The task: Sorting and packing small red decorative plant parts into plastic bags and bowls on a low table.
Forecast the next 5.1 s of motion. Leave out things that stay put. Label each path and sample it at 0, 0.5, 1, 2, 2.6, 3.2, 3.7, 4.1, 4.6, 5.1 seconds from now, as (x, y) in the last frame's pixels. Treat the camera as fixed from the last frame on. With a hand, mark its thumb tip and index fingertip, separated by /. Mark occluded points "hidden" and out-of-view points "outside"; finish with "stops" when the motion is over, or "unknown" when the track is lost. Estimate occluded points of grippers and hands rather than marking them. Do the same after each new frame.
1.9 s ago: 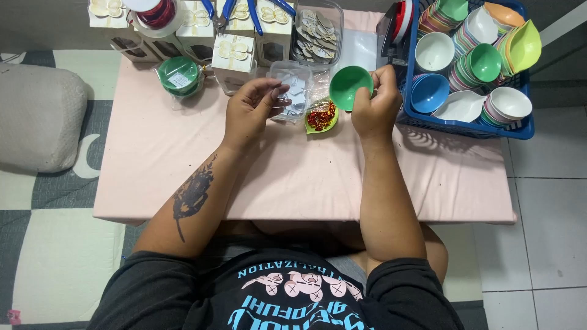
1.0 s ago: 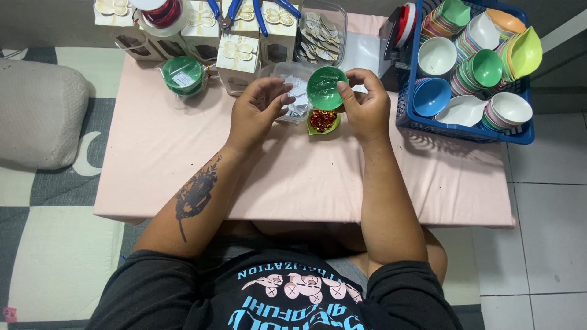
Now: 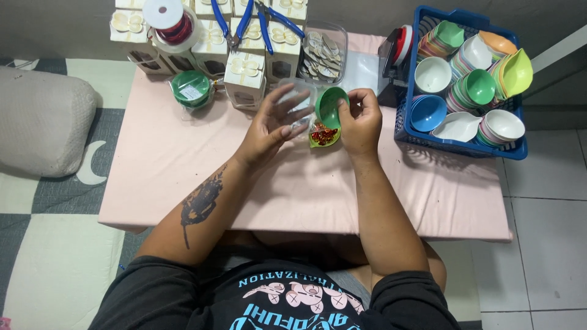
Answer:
small green plastic bowl: (331, 107) (321, 110) (309, 111) (304, 108) (307, 104) (300, 109) (297, 113) (285, 107) (273, 100) (274, 102)
clear plastic bag: (301, 103) (299, 103) (300, 108) (303, 109) (308, 107) (307, 111) (305, 115) (298, 110) (293, 101) (298, 100)
left hand: (291, 130)/(291, 83) (314, 141)/(299, 84) (308, 135)/(295, 86) (305, 130)/(294, 87) (283, 104)/(285, 84) (285, 108)/(287, 90) (291, 112)/(293, 93) (280, 102)/(283, 85) (265, 95)/(271, 82) (267, 96)/(272, 84)
right hand: (344, 98)/(349, 96) (335, 104)/(338, 105) (329, 106)/(328, 108) (328, 99)/(322, 102) (335, 98)/(330, 99) (330, 106)/(323, 101) (324, 108)/(320, 103) (324, 104)/(311, 101) (310, 125)/(306, 120) (301, 132)/(302, 122)

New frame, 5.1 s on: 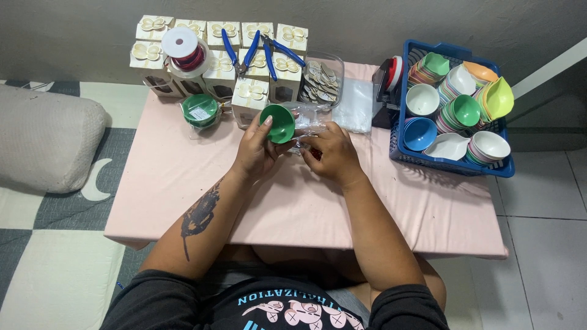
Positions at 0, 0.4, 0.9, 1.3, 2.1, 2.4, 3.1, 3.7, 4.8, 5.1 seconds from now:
small green plastic bowl: (276, 124) (275, 123) (277, 126) (278, 126) (267, 122) (273, 123) (278, 125) (282, 127) (288, 131) (287, 132)
clear plastic bag: (298, 123) (297, 121) (295, 124) (295, 125) (282, 121) (288, 122) (292, 125) (294, 128) stops
small white paper label: hidden hidden (333, 116) (331, 120) (314, 125) (304, 137) (327, 123) (320, 123) (310, 131) (305, 134)
left hand: (269, 119)/(275, 108) (266, 119)/(271, 108) (283, 124)/(278, 108) (284, 123)/(277, 107) (270, 118)/(265, 102) (274, 120)/(268, 104) (280, 122)/(274, 108) (283, 124)/(277, 111) (293, 133)/(286, 116) (297, 134)/(285, 114)
right hand: (301, 151)/(302, 143) (306, 138)/(308, 135) (339, 121)/(339, 114) (337, 122)/(337, 119) (317, 128)/(324, 122) (307, 131)/(308, 128) (330, 122)/(344, 119) (327, 126)/(333, 120) (318, 133)/(324, 117) (317, 135)/(319, 119)

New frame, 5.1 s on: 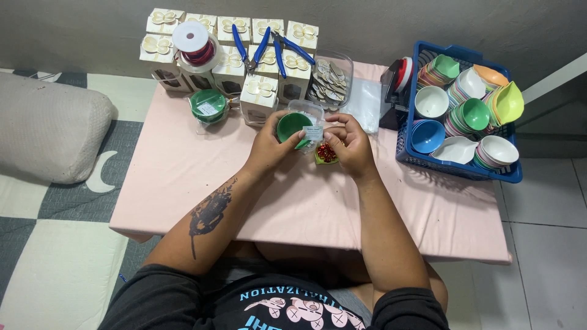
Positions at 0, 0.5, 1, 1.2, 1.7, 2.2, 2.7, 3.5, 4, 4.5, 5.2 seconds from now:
small green plastic bowl: (294, 130) (298, 130) (297, 123) (295, 125) (304, 125) (312, 135) (303, 132) (305, 154) (302, 159) (296, 161) (296, 165)
clear plastic bag: (305, 130) (308, 130) (309, 123) (306, 125) (316, 122) (319, 132) (315, 129) (309, 151) (306, 156) stops
small white paper label: (313, 133) (302, 135) (303, 127) (300, 131) (305, 124) (311, 135) (305, 132) (305, 154) (303, 161) (298, 163) (296, 168)
left hand: (305, 132)/(293, 112) (306, 132)/(291, 111) (293, 127)/(291, 114) (293, 127)/(295, 122) (295, 133)/(295, 112) (304, 144)/(305, 118) (302, 140)/(302, 112) (309, 140)/(312, 133) (314, 147)/(316, 144) (307, 141)/(311, 144) (309, 147)/(312, 150)
right hand: (325, 134)/(327, 118) (325, 133)/(331, 115) (325, 135)/(337, 108) (315, 144)/(325, 114) (346, 123)/(363, 99) (334, 125)/(339, 118) (336, 121)/(356, 101) (315, 147)/(319, 141) (309, 151)/(319, 146) (319, 138)/(324, 139) (324, 133)/(319, 136)

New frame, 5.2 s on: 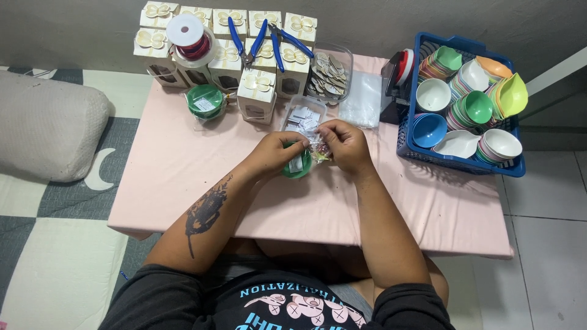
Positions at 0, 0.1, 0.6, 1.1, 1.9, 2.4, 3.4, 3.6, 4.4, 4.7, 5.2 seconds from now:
small green plastic bowl: (295, 161) (293, 160) (288, 163) (290, 162) (291, 163) (288, 172) (291, 168) stops
clear plastic bag: (305, 155) (305, 153) (298, 161) (295, 160) (297, 159) (292, 171) (295, 165) (299, 160) stops
small white paper label: (295, 164) (294, 162) (290, 168) (290, 164) (291, 169) (289, 178) (291, 171) stops
left hand: (308, 142)/(312, 145) (304, 142)/(309, 145) (304, 148)/(308, 152) (305, 143)/(308, 144) (315, 157)/(313, 152) (314, 171)/(313, 169) (305, 147)/(311, 154) (301, 145)/(308, 148) (302, 144)/(310, 147) (300, 139)/(305, 152) (307, 144)/(308, 151)
right hand: (323, 128)/(318, 131) (342, 118)/(329, 114) (314, 164)/(309, 150) (310, 152)/(310, 153) (312, 143)/(314, 124) (308, 151)/(301, 146) (317, 142)/(309, 148) (324, 141)/(313, 137) (314, 144)/(311, 138) (315, 141)/(312, 139) (320, 143)/(311, 139)

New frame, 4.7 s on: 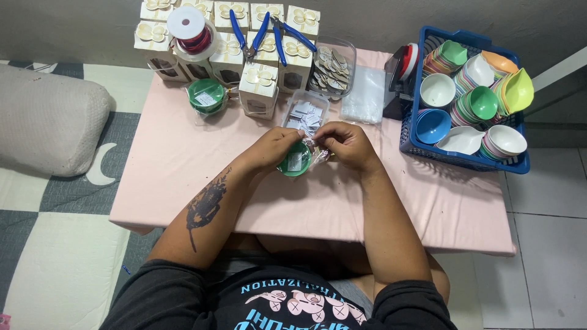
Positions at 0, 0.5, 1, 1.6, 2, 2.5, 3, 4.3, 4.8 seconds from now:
left hand: (302, 135)/(307, 148) (309, 140)/(310, 147) (304, 140)/(305, 148) (304, 134)/(307, 140) (303, 136)/(306, 144) (302, 140)/(304, 148) (302, 139)/(306, 144) (310, 150)/(310, 141) (311, 153)/(312, 151)
right hand: (318, 137)/(315, 135) (323, 139)/(314, 135) (316, 157)/(314, 144) (313, 146)/(317, 141) (316, 144)/(320, 142) (318, 155)/(317, 146) (314, 149)/(315, 143) stops

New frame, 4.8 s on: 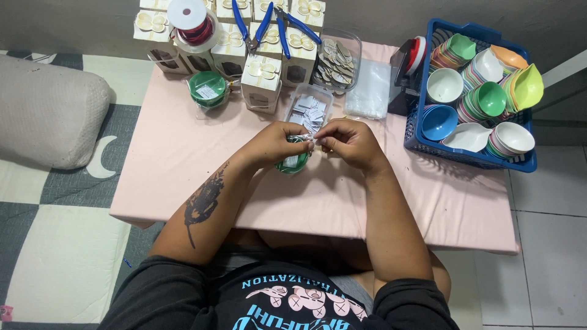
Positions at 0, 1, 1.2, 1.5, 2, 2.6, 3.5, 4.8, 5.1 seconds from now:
small green plastic bowl: (292, 156) (291, 157) (287, 157) (288, 160) (293, 153) (299, 141) (299, 123) (294, 134) (298, 132)
clear plastic bag: (297, 153) (296, 155) (294, 155) (293, 158) (297, 149) (305, 139) (308, 127) (301, 135) (304, 130)
left hand: (314, 149)/(315, 147) (315, 146)/(316, 145) (313, 142)/(313, 145) (314, 147)/(311, 151) (311, 139)/(314, 137) (318, 147)/(311, 123) (307, 128)/(314, 121) (308, 139)/(311, 132) (305, 133)/(310, 122)
right hand: (318, 141)/(316, 137) (317, 143)/(313, 138) (316, 149)/(313, 136) (313, 149)/(313, 142) (313, 136)/(317, 134) (318, 134)/(328, 132) (320, 128)/(326, 123) (315, 134)/(314, 133) (317, 128)/(317, 129)

